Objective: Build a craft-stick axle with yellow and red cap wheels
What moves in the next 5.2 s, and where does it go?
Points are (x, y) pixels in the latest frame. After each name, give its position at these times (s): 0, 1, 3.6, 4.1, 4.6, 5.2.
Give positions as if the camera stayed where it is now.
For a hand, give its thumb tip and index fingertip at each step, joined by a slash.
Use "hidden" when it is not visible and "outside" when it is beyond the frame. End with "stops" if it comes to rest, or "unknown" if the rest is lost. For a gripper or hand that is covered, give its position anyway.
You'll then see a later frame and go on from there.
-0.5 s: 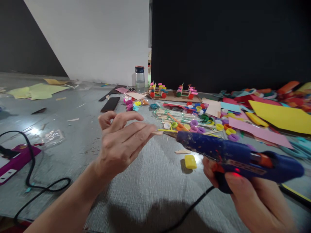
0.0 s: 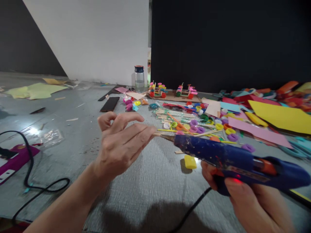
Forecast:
blue hot glue gun: (233, 163) (234, 163) (233, 157) (235, 157) (231, 158) (227, 147)
left hand: (152, 132)/(157, 130) (151, 133)/(156, 132) (154, 136)/(159, 138) stops
right hand: (220, 183)/(206, 170) (221, 178)/(205, 172) (223, 174)/(208, 175) (223, 171)/(209, 175) (222, 175)/(207, 171) (222, 161)/(213, 175)

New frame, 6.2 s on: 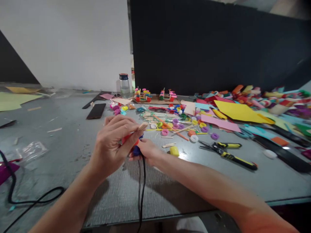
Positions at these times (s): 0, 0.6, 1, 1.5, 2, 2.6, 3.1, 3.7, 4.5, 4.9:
blue hot glue gun: (151, 137) (133, 140) stops
wooden stick axle with red cap wheel: (134, 133) (158, 157) (170, 174) (172, 173) (172, 171) (173, 172) (170, 175) (166, 162) (169, 159) (169, 158)
yellow cap wheel: (174, 151) (175, 152) (183, 148) (183, 153) (181, 151) (179, 150) (182, 157) stops
left hand: (144, 132)/(148, 131) (167, 152)/(163, 163) (180, 165)/(177, 175) (180, 166)/(178, 175) (180, 165)/(179, 175) (180, 164)/(176, 174) (175, 195)/(167, 171) (164, 168)/(165, 160) (168, 159)/(166, 161) (168, 157)/(166, 159)

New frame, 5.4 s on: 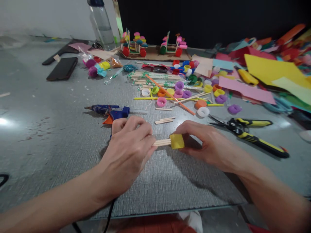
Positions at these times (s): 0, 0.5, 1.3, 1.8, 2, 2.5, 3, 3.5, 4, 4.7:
wooden stick axle with red cap wheel: (158, 143) (158, 144) (149, 145) stops
left hand: (158, 141)/(155, 148) (159, 142)/(155, 148) (137, 153)/(132, 150) (139, 148)/(133, 150) stops

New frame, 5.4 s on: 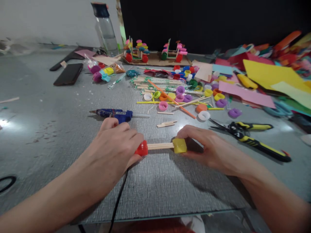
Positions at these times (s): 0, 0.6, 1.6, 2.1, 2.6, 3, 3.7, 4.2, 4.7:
wooden stick axle with red cap wheel: (154, 147) (153, 147) (157, 137) stops
yellow cap wheel: (180, 146) (180, 145) (182, 137) (181, 137) (181, 137) stops
left hand: (142, 154)/(136, 153) (142, 153)/(136, 153) (147, 143)/(146, 139) (147, 143)/(146, 138) (147, 144)/(145, 134) (147, 145)/(145, 132) (147, 144)/(145, 135) (145, 141)/(144, 135) (146, 142)/(144, 138)
right hand: (181, 151)/(182, 147) (182, 152)/(181, 148) (181, 141)/(182, 138) (180, 141)/(181, 138) (180, 143)/(175, 128) (182, 141)/(180, 134) (182, 142)/(179, 132) (181, 141)/(179, 135) (180, 140)/(179, 135)

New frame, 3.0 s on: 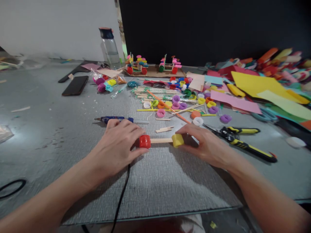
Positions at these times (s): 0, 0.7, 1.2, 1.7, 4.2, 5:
wooden stick axle with red cap wheel: (155, 140) (155, 140) (154, 140) (155, 140) (155, 138) (169, 142)
left hand: (147, 149)/(145, 137) (147, 148)/(145, 140) (146, 146)/(144, 139) (146, 146)/(144, 143) (150, 153)/(158, 157) (169, 139)/(166, 144)
right hand: (179, 145)/(177, 138) (179, 146)/(176, 137) (178, 145)/(176, 139) (177, 143)/(176, 139) (182, 142)/(181, 130) (178, 144)/(175, 136)

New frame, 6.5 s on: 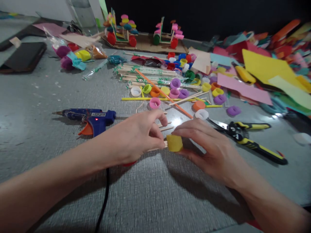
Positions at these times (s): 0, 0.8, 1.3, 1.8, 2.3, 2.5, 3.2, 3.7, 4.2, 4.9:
wooden stick axle with red cap wheel: (154, 150) (146, 144) (144, 141) (144, 140) (144, 139) (144, 138) (144, 139) (159, 137) (144, 145) (143, 145)
yellow cap wheel: (174, 143) (173, 141) (173, 140) stops
left hand: (165, 142)/(167, 129) (150, 149)/(146, 126) (131, 150)/(130, 145) (131, 147)/(132, 145) (132, 145)/(132, 144) (131, 146)/(132, 143) (140, 146)/(141, 133) (162, 142)/(154, 145) (159, 144)/(153, 148) (159, 144)/(154, 148)
right hand: (177, 146)/(172, 139) (175, 147)/(171, 138) (176, 144)/(171, 137) (174, 142)/(171, 136) (174, 142)/(170, 132) (174, 141)/(169, 131) (175, 141)/(172, 133) stops

